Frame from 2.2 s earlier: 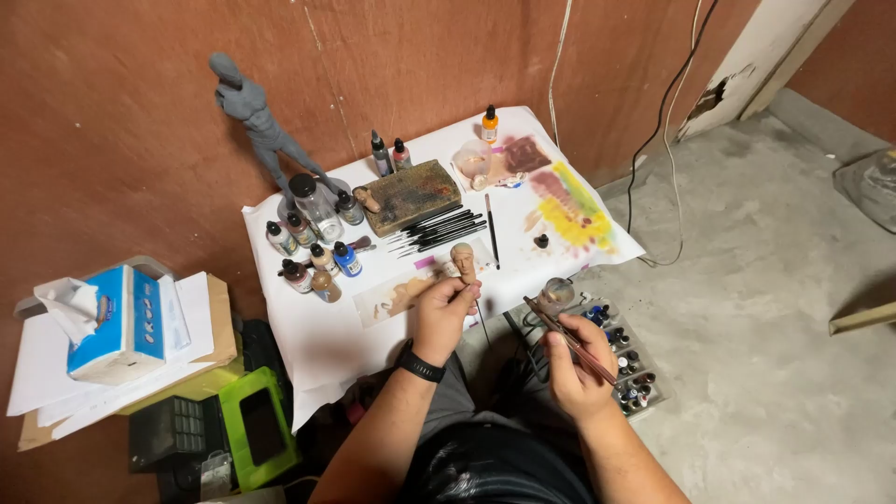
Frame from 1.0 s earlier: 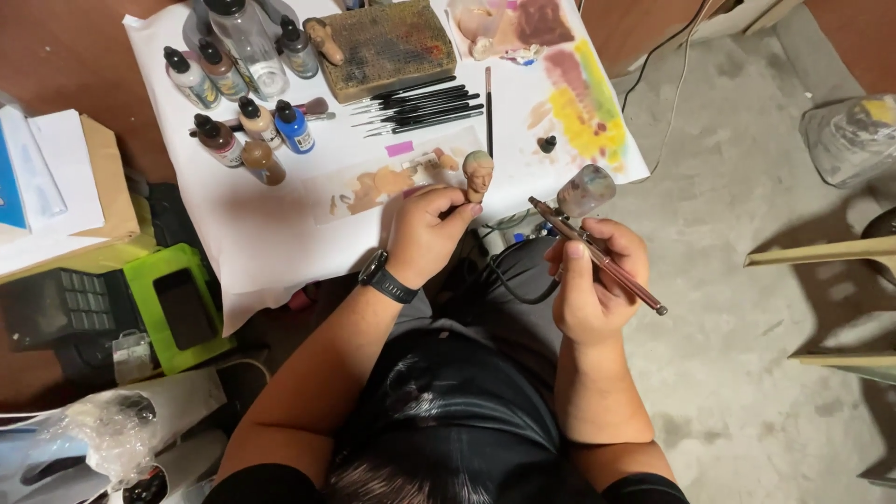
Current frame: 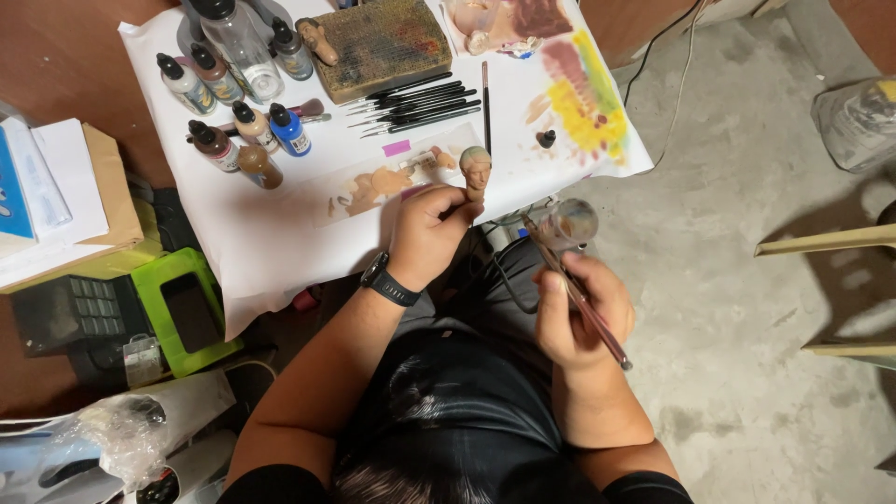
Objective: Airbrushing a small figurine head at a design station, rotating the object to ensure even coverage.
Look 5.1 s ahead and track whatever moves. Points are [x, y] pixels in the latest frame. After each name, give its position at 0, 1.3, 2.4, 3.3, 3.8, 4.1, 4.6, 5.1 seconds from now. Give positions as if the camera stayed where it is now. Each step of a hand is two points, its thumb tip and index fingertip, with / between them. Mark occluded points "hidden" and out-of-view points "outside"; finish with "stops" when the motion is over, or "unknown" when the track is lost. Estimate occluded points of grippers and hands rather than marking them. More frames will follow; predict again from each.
small flesh-colored figurine head on a stick: [476, 171] [537, 152] stops
airbrush with red handle and paint cup: [571, 286] [635, 301] [627, 302] [628, 298] stops
left hand: [480, 202]/[475, 208] [549, 198]/[532, 214] [537, 195]/[527, 204] stops
right hand: [555, 273]/[574, 258] [608, 284]/[634, 277] [599, 281]/[625, 270] [603, 278]/[625, 268] [591, 279]/[617, 268] stops

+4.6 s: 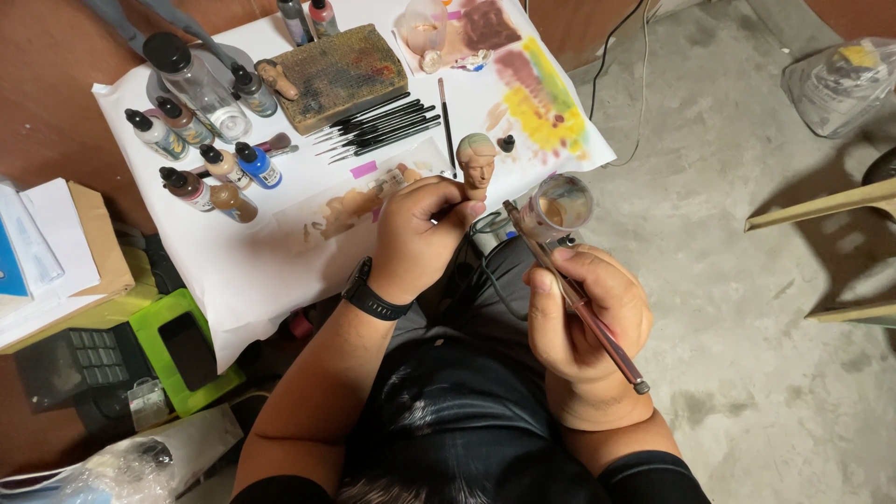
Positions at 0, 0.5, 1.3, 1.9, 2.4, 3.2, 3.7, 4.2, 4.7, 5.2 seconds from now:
right hand: [538, 269]/[559, 260] [537, 267]/[559, 258] [534, 268]/[555, 259] [534, 270]/[554, 261] [558, 277]/[582, 258] [543, 280]/[561, 263] [533, 281]/[551, 267] stops

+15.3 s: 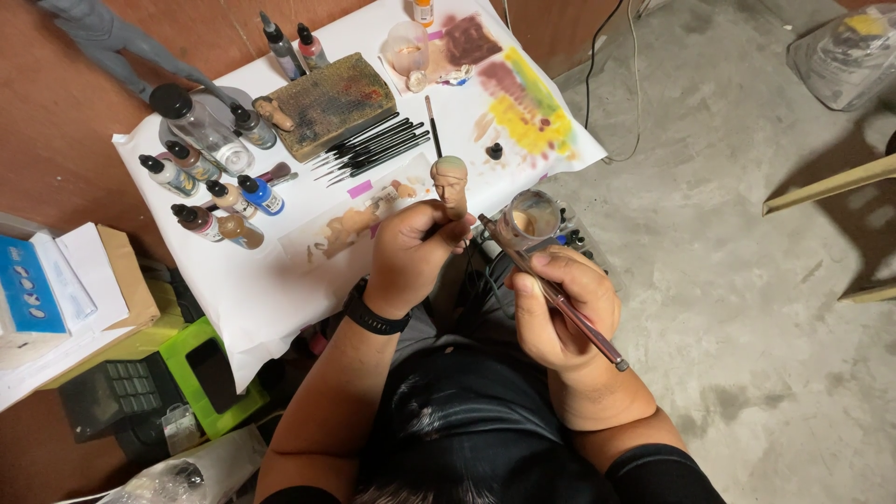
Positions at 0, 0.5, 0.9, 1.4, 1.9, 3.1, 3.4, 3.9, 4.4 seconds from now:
small flesh-colored figurine head on a stick: [449, 183] [448, 180] [452, 180] [452, 180] [452, 181] [451, 179] [451, 179] [451, 178] [431, 175]
left hand: [471, 220]/[465, 231] [464, 216]/[458, 228] [468, 213]/[459, 221] [467, 215]/[455, 221] [468, 216]/[458, 221] [464, 215]/[455, 223] [464, 214]/[454, 221] [464, 216]/[454, 226] [446, 205]/[447, 215]
right hand: [515, 276]/[533, 265] [529, 275]/[547, 255] [521, 272]/[536, 257] [519, 270]/[535, 260] [522, 270]/[540, 262] [523, 270]/[539, 259] [522, 270]/[538, 260] [520, 268]/[538, 259] [529, 262]/[544, 239]

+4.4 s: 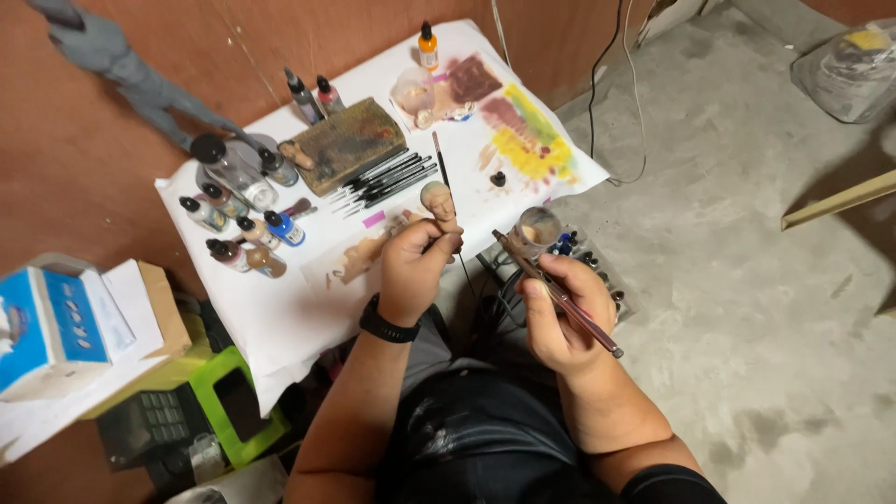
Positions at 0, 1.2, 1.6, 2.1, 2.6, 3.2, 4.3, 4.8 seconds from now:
small flesh-colored figurine head on a stick: [440, 204] [414, 209] [421, 214] [427, 213] [433, 213] [433, 213] [436, 216] [441, 217]
airbrush with red handle and paint cup: [550, 287] [549, 275] [542, 286] [544, 288] [545, 285] [548, 286] [549, 285] [539, 263]
left hand: [455, 231]/[456, 240] [436, 230]/[441, 232] [438, 235]/[446, 238] [444, 239]/[449, 241] [448, 239]/[450, 240] stops
right hand: [531, 280]/[544, 258] [529, 265]/[536, 245] [528, 281]/[534, 265] [531, 284]/[537, 268] [533, 285]/[541, 268] [538, 286]/[546, 270] [543, 285]/[550, 268] [521, 255]/[528, 241]

